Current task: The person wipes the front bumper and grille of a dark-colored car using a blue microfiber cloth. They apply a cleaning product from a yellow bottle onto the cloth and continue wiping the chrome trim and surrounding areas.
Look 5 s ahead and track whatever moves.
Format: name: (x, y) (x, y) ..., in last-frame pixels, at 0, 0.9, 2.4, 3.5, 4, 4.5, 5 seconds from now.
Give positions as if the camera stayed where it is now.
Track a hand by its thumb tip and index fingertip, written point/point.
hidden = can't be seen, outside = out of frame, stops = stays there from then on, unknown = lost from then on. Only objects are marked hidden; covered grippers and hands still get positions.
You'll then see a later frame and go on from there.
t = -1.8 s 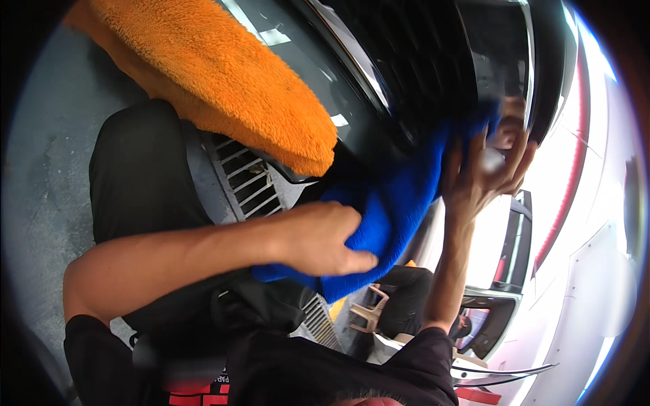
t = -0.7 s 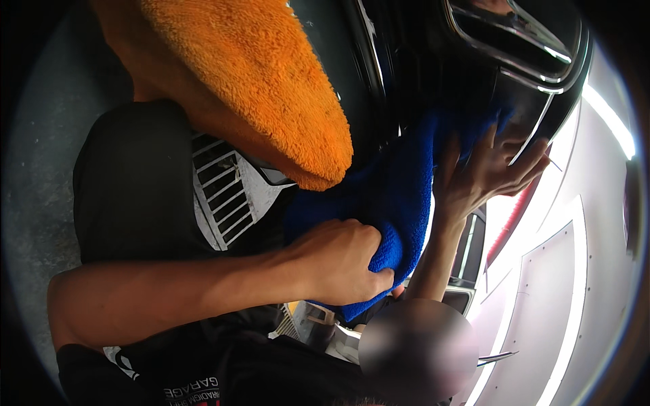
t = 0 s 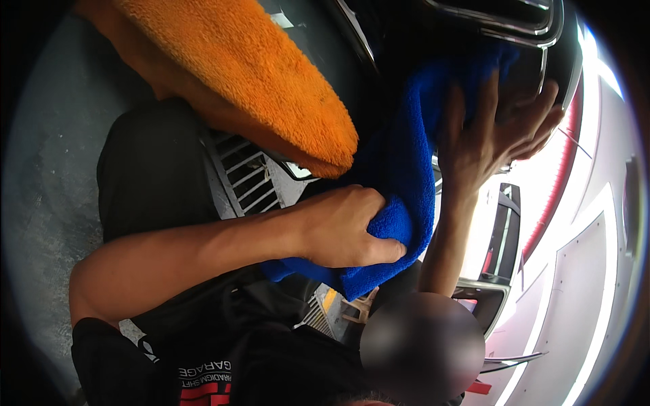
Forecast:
blue microfiber cloth: (401, 173) (391, 181) (365, 163) (351, 159) (337, 149) (371, 156) (367, 160)
left hand: (396, 252)/(373, 235) (375, 261)/(373, 244) (342, 228)/(355, 199) (323, 221)/(338, 183) (293, 215)/(315, 169) (294, 209)/(310, 165) (309, 217)/(318, 179)
right hand: (448, 92)/(480, 71) (426, 122)/(457, 104) (404, 116)/(466, 119) (396, 110)/(458, 99) (387, 102)/(465, 95) (427, 136)/(463, 139) (425, 129)/(474, 133)

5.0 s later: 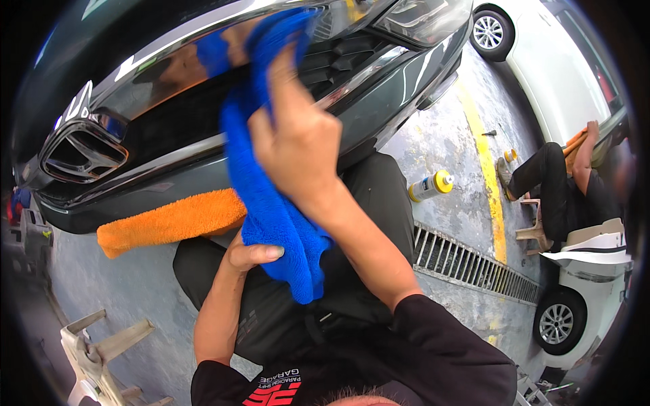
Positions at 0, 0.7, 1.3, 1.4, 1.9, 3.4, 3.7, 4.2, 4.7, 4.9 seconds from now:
blue microfiber cloth: (259, 188) (307, 169) (326, 150) (346, 131) (336, 154) (261, 195) (292, 181) (301, 184) (301, 182) (261, 194)
left hand: (277, 251)/(298, 205) (307, 254)/(322, 216) (307, 237)/(321, 213) (305, 235)/(321, 212) (305, 215)/(329, 205) (307, 237)/(328, 220) (312, 245)/(333, 229) (314, 245)/(334, 233) (313, 242)/(336, 227) (302, 229)/(325, 213)
right hand: (274, 104)/(300, 36) (336, 70)/(377, 5) (349, 60)/(385, 1) (370, 42)/outside (351, 59)/(383, 9) (252, 119)/(232, 55) (283, 100)/(289, 36) (292, 98)/(260, 48) (311, 88)/(278, 34) (224, 103)/(159, 83)

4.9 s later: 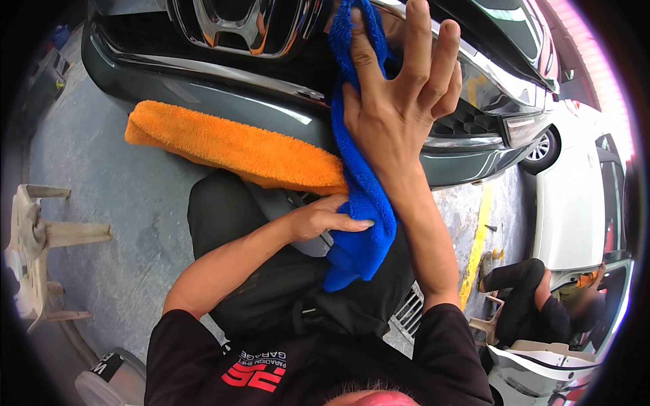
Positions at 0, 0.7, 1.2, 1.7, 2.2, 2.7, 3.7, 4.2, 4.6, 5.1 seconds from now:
blue microfiber cloth: (361, 178) (369, 166) (339, 164) (333, 172) (319, 172) (322, 170) (298, 186) (301, 183) (306, 170) (294, 179)
left hand: (368, 225)/(383, 221) (366, 238)/(387, 220) (355, 230)/(376, 211) (357, 237)/(376, 218) (341, 237)/(361, 219) (346, 244)/(365, 220) (337, 260)/(356, 235) (339, 260)/(354, 236) (344, 271)/(355, 255) (332, 255)/(347, 231)
right hand: (371, 84)/(358, 28) (377, 90)/(381, 40) (323, 69)/(323, 18) (320, 83)/(324, 32) (302, 76)/(306, 16) (313, 85)/(312, 23) (290, 105)/(313, 37) (297, 114)/(307, 44) (326, 121)/(343, 70) (301, 109)/(308, 35)

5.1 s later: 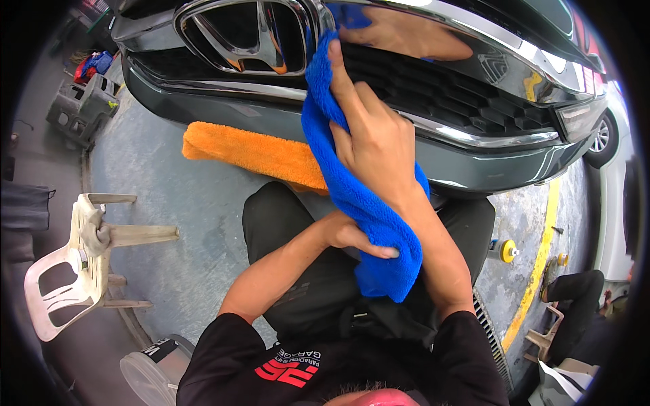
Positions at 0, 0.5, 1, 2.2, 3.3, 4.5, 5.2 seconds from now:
blue microfiber cloth: (343, 188) (341, 185) (405, 162) (362, 171) (355, 179) (370, 183) (355, 175)
left hand: (384, 261)/(401, 238) (384, 254)/(399, 234) (389, 253)/(415, 222) (394, 239)/(413, 221) (395, 248)/(414, 229) (385, 237)/(413, 210) (382, 233)/(406, 214)
right hand: (344, 118)/(329, 46) (334, 110)/(325, 34) (441, 109)/(485, 69) (364, 87)/(347, 40) (335, 94)/(339, 38) (378, 99)/(360, 18) (377, 89)/(366, 11)

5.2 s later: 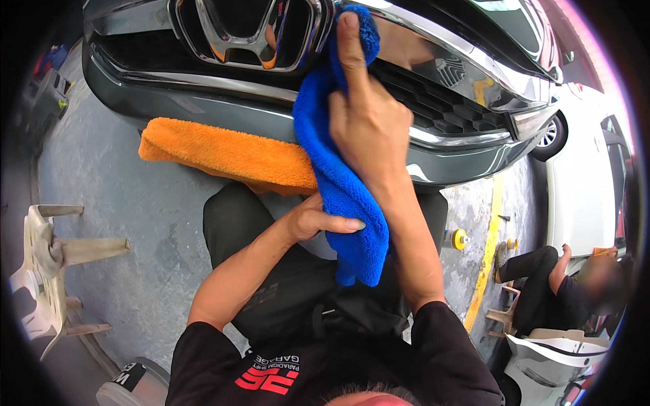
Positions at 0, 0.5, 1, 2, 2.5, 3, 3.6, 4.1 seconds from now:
blue microfiber cloth: (330, 173) (360, 171) (370, 177) (350, 179) (326, 185) (373, 180) (333, 175) (347, 167)
left hand: (354, 228)/(373, 210) (357, 232)/(381, 208) (365, 244)/(388, 215) (343, 240)/(366, 206) (336, 230)/(358, 199) (353, 242)/(376, 208) (338, 226)/(359, 197) (345, 229)/(368, 202)
right hand: (352, 92)/(365, 19) (401, 112)/(448, 61) (412, 110)/(466, 68) (392, 116)/(441, 62) (340, 95)/(349, 20) (403, 112)/(456, 65) (362, 100)/(403, 28) (391, 106)/(435, 37)

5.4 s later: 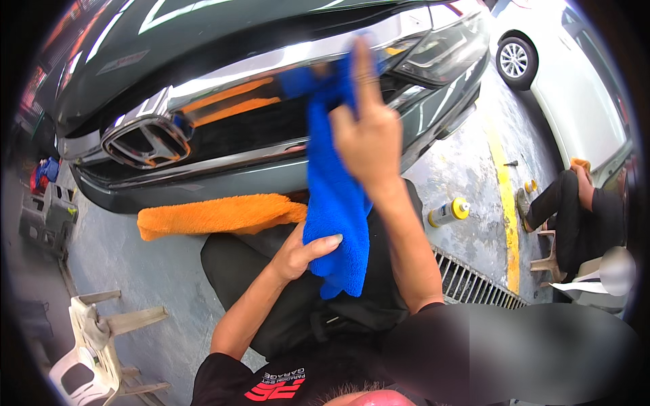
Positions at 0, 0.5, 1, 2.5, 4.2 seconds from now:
blue microfiber cloth: (333, 188) (369, 164) (350, 170) (357, 157) (336, 185)
left hand: (335, 241)/(351, 221) (358, 226)/(368, 206) (357, 228)/(362, 204) (358, 232)/(362, 210) (345, 248)/(360, 228)
right hand: (343, 112)/(362, 42) (377, 88)/(415, 28) (359, 109)/(396, 46) (370, 93)/(409, 40) (322, 106)/(292, 41)

